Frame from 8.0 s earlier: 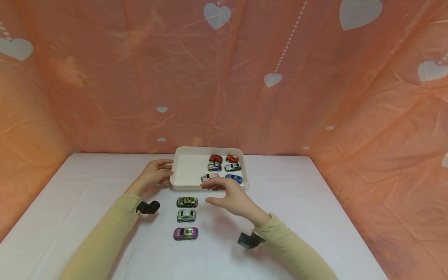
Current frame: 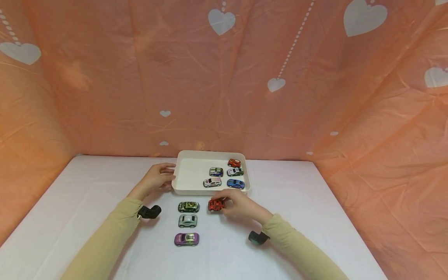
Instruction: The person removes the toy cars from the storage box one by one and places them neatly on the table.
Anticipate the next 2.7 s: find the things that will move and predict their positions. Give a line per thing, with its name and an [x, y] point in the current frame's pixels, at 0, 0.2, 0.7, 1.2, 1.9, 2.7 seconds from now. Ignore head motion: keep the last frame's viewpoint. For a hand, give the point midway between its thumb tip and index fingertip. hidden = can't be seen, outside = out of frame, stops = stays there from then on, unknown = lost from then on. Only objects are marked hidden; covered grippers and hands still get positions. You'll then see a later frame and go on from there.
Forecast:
right hand: [214, 206] [214, 208] [213, 209] [213, 209] [218, 198] [219, 174]

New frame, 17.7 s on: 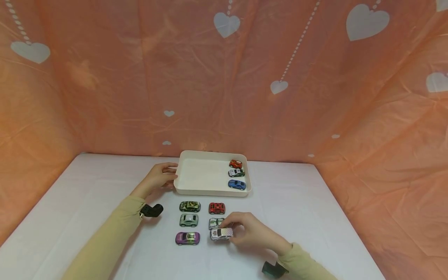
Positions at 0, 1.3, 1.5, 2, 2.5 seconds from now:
right hand: [222, 235] [220, 243] [220, 243] [226, 231] [231, 192]

